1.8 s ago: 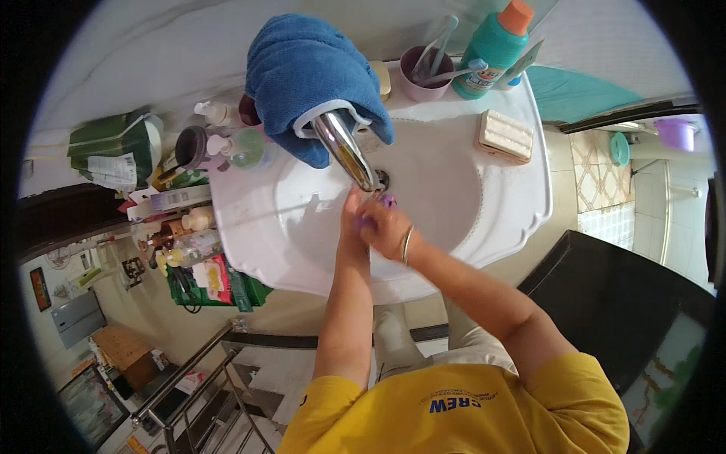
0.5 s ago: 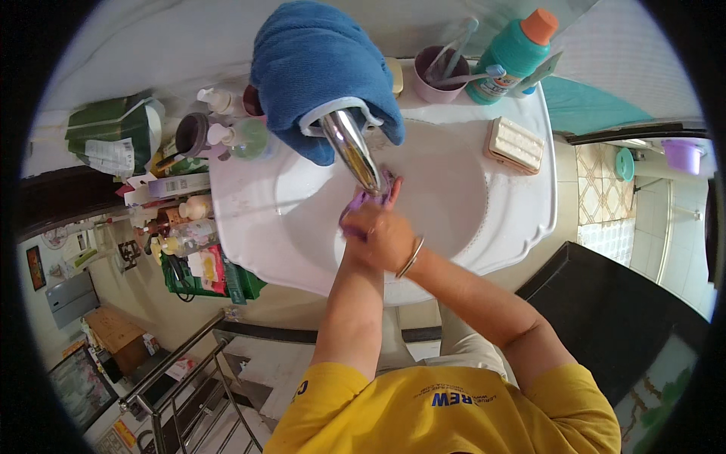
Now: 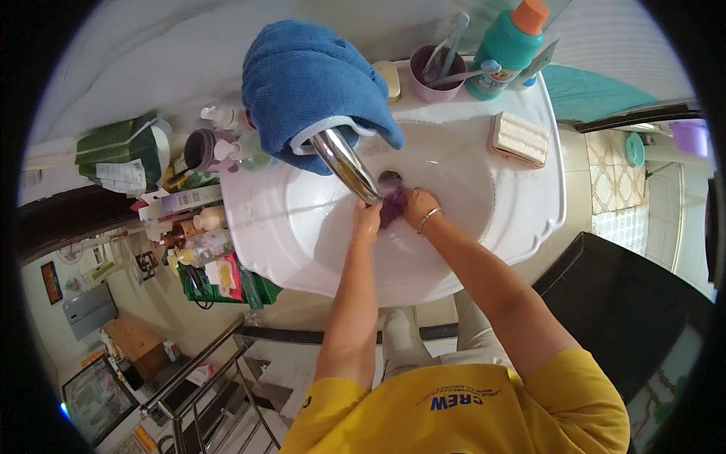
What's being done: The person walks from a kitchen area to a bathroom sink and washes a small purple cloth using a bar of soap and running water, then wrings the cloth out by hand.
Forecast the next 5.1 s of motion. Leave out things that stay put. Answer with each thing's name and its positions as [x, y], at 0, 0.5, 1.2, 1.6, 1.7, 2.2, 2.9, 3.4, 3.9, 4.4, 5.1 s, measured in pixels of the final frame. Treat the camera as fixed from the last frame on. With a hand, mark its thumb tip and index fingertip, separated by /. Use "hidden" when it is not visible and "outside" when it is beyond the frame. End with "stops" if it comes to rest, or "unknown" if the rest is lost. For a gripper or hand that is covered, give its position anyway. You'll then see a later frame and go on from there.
small purple cloth: [392, 205] [402, 178] [385, 214] [391, 203] [389, 199] [383, 201] [392, 185] [379, 207] [412, 194] [399, 207] [379, 199]
left hand: [372, 195]/[371, 192] [382, 179]/[396, 179] [371, 201]/[377, 196] [367, 187]/[386, 178] [349, 194]/[367, 186] [370, 184]/[386, 183] [370, 185]/[366, 180] [335, 211]/[336, 203] [388, 175]/[403, 171] [389, 201]/[405, 194] [392, 209]/[379, 197]
right hand: [403, 205]/[404, 195] [390, 182]/[397, 174] [393, 201]/[394, 195] [385, 178]/[389, 176] [400, 167]/[405, 166] [358, 234]/[360, 225] [413, 136]/[390, 101] [407, 206]/[411, 196] [413, 214]/[413, 187] [411, 232]/[411, 218] [390, 204]/[387, 193]

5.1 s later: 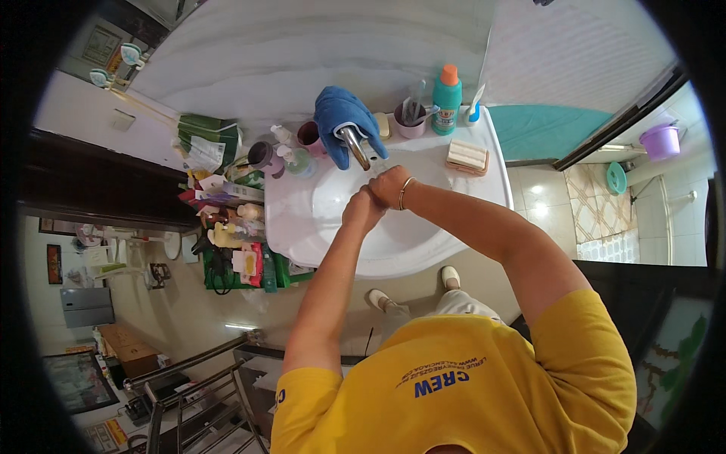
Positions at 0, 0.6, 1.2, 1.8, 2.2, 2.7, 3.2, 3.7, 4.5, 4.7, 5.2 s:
small purple cloth: [375, 194] [385, 202] [384, 198] [389, 195] [387, 196] [376, 225] [365, 213] [347, 223] [373, 216] [365, 211] [378, 219]
left hand: [384, 201]/[376, 195] [383, 211]/[378, 202] [398, 216]/[390, 212] [392, 198]/[385, 195] [385, 204]/[381, 193] [367, 221]/[364, 214] [362, 226]/[355, 223] [323, 229]/[323, 220] [339, 210]/[345, 205] [332, 217]/[330, 215] [318, 207]/[315, 208]
right hand: [382, 195]/[380, 190] [393, 216]/[388, 199] [391, 193]/[376, 183] [396, 202]/[396, 196] [393, 205]/[388, 194] [407, 222]/[409, 202] [397, 220]/[404, 210] [376, 212]/[378, 213] [377, 189]/[373, 187] [395, 185]/[391, 181] [402, 196]/[404, 197]

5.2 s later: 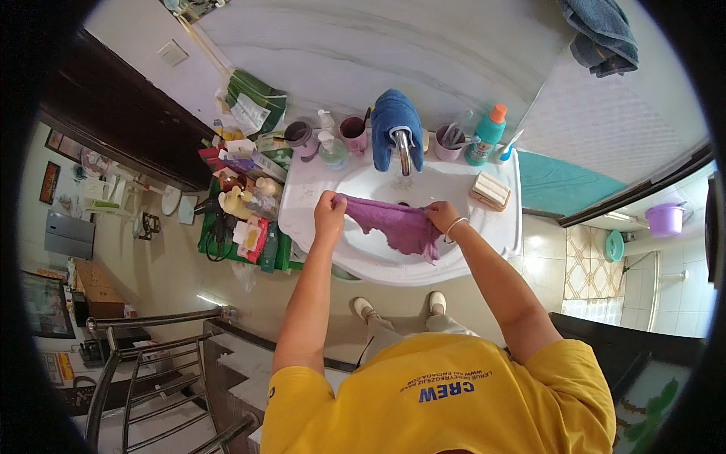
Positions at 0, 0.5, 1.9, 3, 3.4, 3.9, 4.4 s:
small purple cloth: [397, 225] [373, 215] [387, 215] [306, 214] [201, 226] [166, 312] [122, 268]
left hand: [343, 198]/[340, 199] [370, 207]/[361, 197] [339, 208]/[343, 205] [299, 207]/[308, 203] [180, 238]/[189, 225] [157, 318]/[159, 311] [117, 274]/[119, 267]
right hand: [425, 210]/[424, 211] [400, 238]/[403, 233] [405, 202]/[401, 200] [315, 157]/[311, 131] [208, 136]/[201, 112] [218, 39]/[205, 21] unknown

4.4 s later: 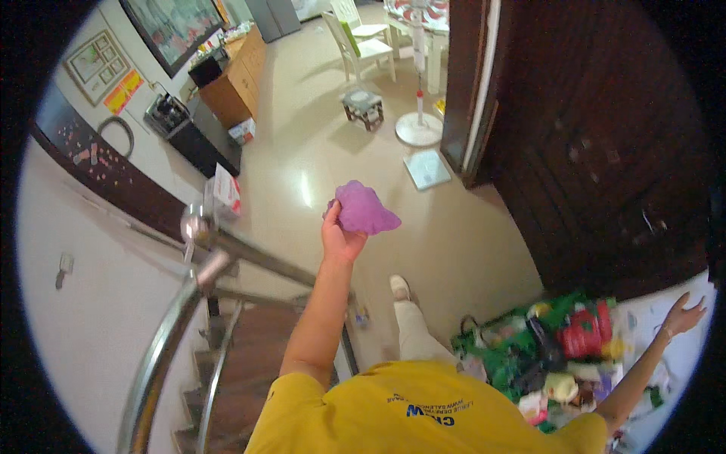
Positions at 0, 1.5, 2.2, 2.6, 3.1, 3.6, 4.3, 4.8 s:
small purple cloth: [363, 210] [254, 62] [263, 35] [263, 30] [265, 18] [269, 19] [266, 18] [264, 11]
left hand: [342, 203]/[355, 194] [245, 65]/[246, 64] [257, 31]/[260, 31] [256, 31]/[257, 30] [255, 22]/[256, 22] [261, 20]/[264, 22] [258, 21]/[258, 23] [256, 13]/[256, 14]

